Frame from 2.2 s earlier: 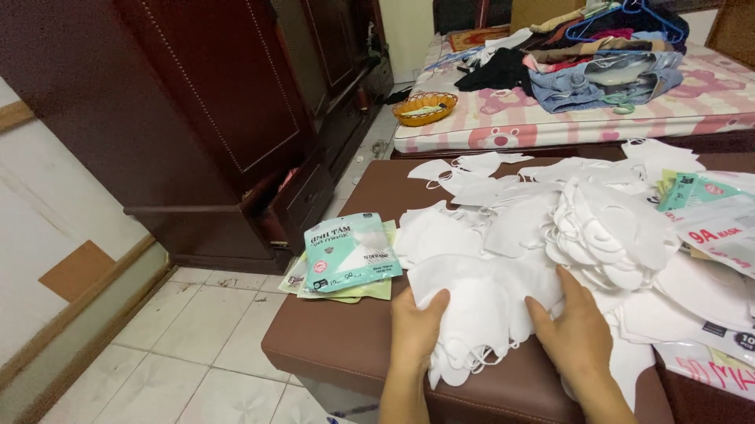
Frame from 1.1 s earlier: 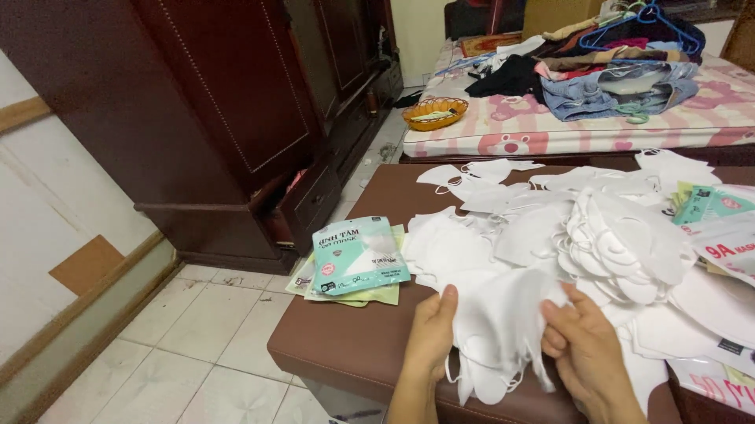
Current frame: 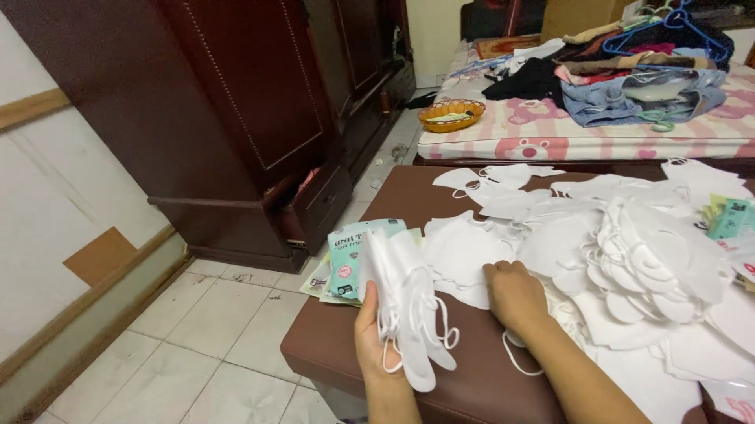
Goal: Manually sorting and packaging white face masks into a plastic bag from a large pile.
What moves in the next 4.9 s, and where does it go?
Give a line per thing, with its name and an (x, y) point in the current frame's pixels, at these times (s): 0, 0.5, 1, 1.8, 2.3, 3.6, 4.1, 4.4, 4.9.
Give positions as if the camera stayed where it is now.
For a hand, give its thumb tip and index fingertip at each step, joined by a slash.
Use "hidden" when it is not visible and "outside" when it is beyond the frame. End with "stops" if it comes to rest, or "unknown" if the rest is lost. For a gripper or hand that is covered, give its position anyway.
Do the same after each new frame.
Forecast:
stack of white face masks: (403, 304) (399, 293) (414, 299) (480, 335) (403, 297) (475, 334) (453, 320) (441, 317) (473, 336)
white face mask: (537, 316) (517, 314) (516, 369) (497, 331) hidden hidden hidden hidden hidden
white face mask: hidden hidden hidden hidden (543, 320) (503, 306) hidden hidden hidden
white face mask: hidden hidden hidden hidden hidden hidden (539, 308) (525, 305) (473, 311)
left hand: (373, 282)/(396, 264) (377, 285)/(378, 279) (394, 287)/(393, 281) (457, 291)/(465, 293) (375, 289)/(378, 282) (480, 306)/(476, 295) (434, 297)/(427, 288) (420, 297)/(414, 286) (420, 281)/(446, 288)
right hand: (498, 290)/(495, 283) (537, 293)/(533, 290) (512, 367)/(526, 311) (521, 304)/(528, 301) (499, 295)/(493, 284) (463, 347)/(462, 340) (541, 314)/(541, 307) (526, 315)/(531, 292) (513, 320)/(502, 302)

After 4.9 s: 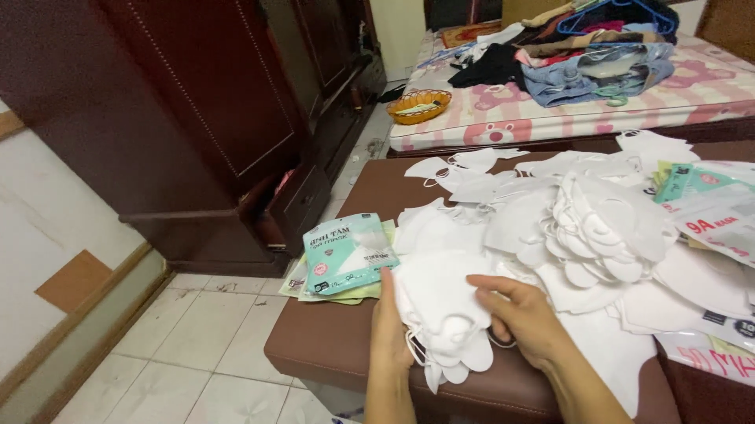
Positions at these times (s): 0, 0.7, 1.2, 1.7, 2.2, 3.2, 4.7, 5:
stack of white face masks: (444, 316) (444, 312) (444, 315) (435, 297) (452, 294) (468, 305) (458, 293) (462, 295)
white face mask: (613, 218) (623, 216) (499, 258) (429, 282) hidden hidden hidden hidden
white face mask: hidden hidden hidden (617, 217) (617, 217) (470, 263) hidden hidden
white face mask: hidden hidden hidden hidden hidden (620, 215) (607, 213) (572, 233)
left hand: (389, 269)/(417, 273) (427, 282)/(418, 271) (416, 280)/(414, 268) (381, 274)/(403, 261) (417, 275)/(435, 260) (430, 272)/(454, 260) (435, 279)/(443, 272) (440, 281)/(437, 269)
right hand: (480, 296)/(469, 281) (644, 259)/(648, 237) (547, 287)/(540, 270) (474, 308)/(468, 307) (549, 271)/(547, 264) (521, 311)/(505, 288) (627, 242)/(628, 226) (653, 254)/(641, 254)

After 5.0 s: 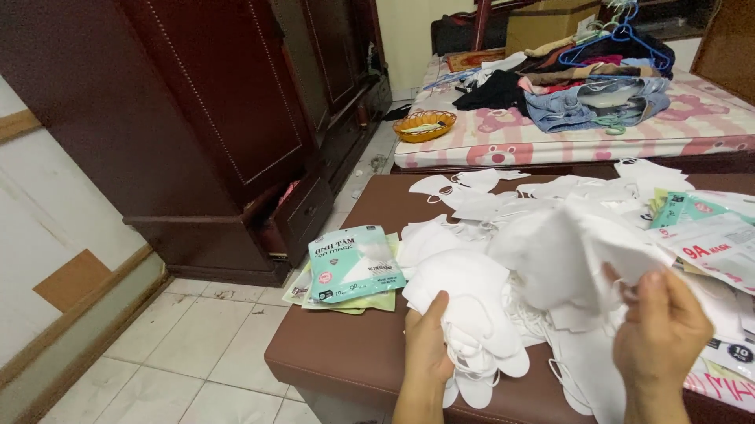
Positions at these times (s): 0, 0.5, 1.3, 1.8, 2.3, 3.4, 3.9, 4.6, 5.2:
stack of white face masks: (465, 309) (466, 315) (452, 313) (437, 305) (468, 333) (473, 334) (448, 302) (403, 300) (432, 296)
white face mask: (572, 253) (566, 280) (446, 293) hidden hidden hidden hidden hidden hidden
white face mask: hidden (521, 347) (521, 347) (515, 370) (487, 324) hidden hidden hidden hidden
white face mask: hidden hidden (600, 249) (600, 249) (600, 249) (470, 274) (445, 290) hidden hidden
white face mask: hidden hidden hidden hidden hidden hidden hidden (472, 339) (554, 308)
left hand: (444, 294)/(441, 282) (444, 301)/(430, 266) (415, 290)/(415, 282) (409, 288)/(407, 280) (436, 286)/(443, 287) (437, 295)/(454, 297) (415, 283)/(418, 271) (384, 279)/(406, 271) (407, 288)/(407, 279)
right hand: (648, 276)/(637, 276) (618, 304)/(607, 283) (527, 312)/(511, 310) (524, 346)/(519, 329) (502, 311)/(499, 301) (515, 321)/(511, 297) (541, 304)/(534, 292) (459, 358)/(465, 312) (576, 294)/(577, 280)

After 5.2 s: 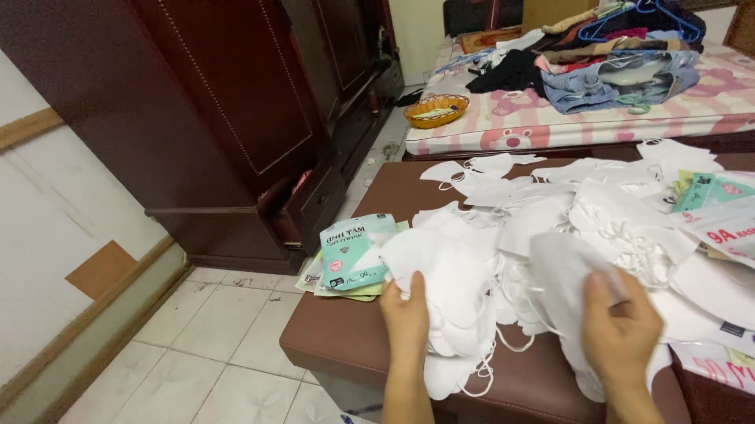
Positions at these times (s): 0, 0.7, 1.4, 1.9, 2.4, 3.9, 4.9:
stack of white face masks: (442, 283) (456, 300) (413, 279) (422, 285) (474, 308) (484, 313) (497, 312)
white face mask: (569, 294) (464, 290) hidden hidden hidden hidden hidden
white face mask: (451, 371) (451, 371) (455, 360) (513, 301) (552, 287) (498, 305) hidden
left hand: (417, 274)/(418, 266) (439, 279)/(435, 270) (385, 273)/(382, 266) (398, 273)/(398, 268) (459, 285)/(455, 284) (471, 286)/(475, 279) (495, 301)/(468, 261)
right hand: (592, 280)/(593, 266) (518, 284)/(513, 284) (463, 333)/(486, 285) (534, 290)/(551, 269) (596, 278)/(599, 267) (524, 298)/(531, 286) (547, 287)/(552, 284)

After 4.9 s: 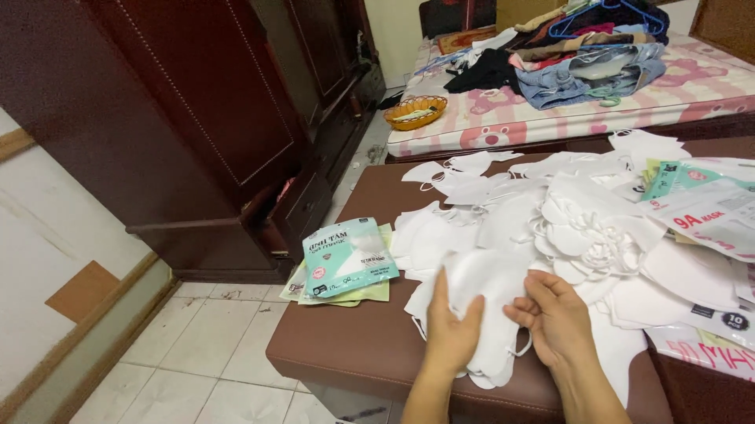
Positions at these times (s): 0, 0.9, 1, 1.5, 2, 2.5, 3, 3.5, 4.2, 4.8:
stack of white face masks: (478, 306) (396, 278) (391, 278) (463, 313) (437, 285) (421, 280) (409, 273) (463, 305) (408, 287) (442, 300)
white face mask: hidden (487, 291) (511, 262) (475, 307) hidden hidden hidden hidden hidden hidden
white face mask: hidden hidden hidden hidden (511, 337) (509, 327) (507, 310) (468, 299) hidden hidden
white face mask: hidden hidden hidden hidden hidden hidden hidden hidden (475, 310) (450, 304)
left hand: (476, 295)/(448, 258) (377, 289)/(388, 278) (374, 290)/(385, 276) (429, 280)/(443, 280) (412, 279)/(411, 273) (397, 285)/(405, 271) (389, 287)/(394, 269) (443, 286)/(442, 278) (391, 299)/(412, 282) (420, 284)/(424, 275)
right hand: (527, 279)/(532, 275) (510, 287)/(517, 274) (537, 275)/(546, 264) (504, 302)/(503, 276) (509, 309)/(519, 275) (501, 335)/(519, 278) (536, 295)/(538, 285) (499, 282)/(499, 273) (495, 288)/(497, 283) (483, 285)/(484, 279)

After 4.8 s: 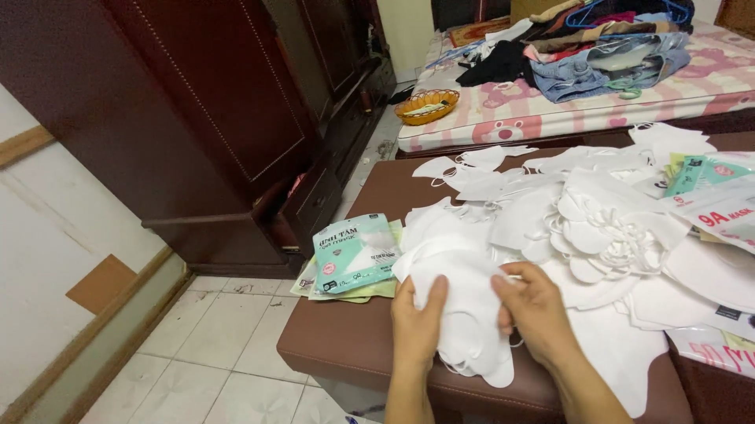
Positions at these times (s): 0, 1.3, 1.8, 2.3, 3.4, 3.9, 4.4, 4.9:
stack of white face masks: (454, 297) (450, 295) (447, 300) (443, 299) (465, 310) (383, 272) (398, 278) (468, 310)
white face mask: hidden (474, 294) (447, 294) hidden hidden hidden hidden hidden
white face mask: hidden hidden (501, 345) (500, 344) (473, 302) hidden hidden hidden
white face mask: hidden hidden hidden hidden hidden (457, 302) (494, 292) (488, 304)
left hand: (432, 280)/(436, 272) (418, 274)/(436, 276) (425, 280)/(430, 275) (423, 281)/(427, 273) (447, 285)/(434, 269) (367, 276)/(369, 264) (377, 276)/(375, 268) (441, 277)/(451, 265)
right hand: (496, 281)/(498, 275) (506, 279)/(512, 280) (486, 299)/(491, 287) (497, 294)/(492, 282) (530, 275)/(527, 269) (467, 319)/(482, 285) (523, 281)/(529, 270) (519, 282)/(535, 259)

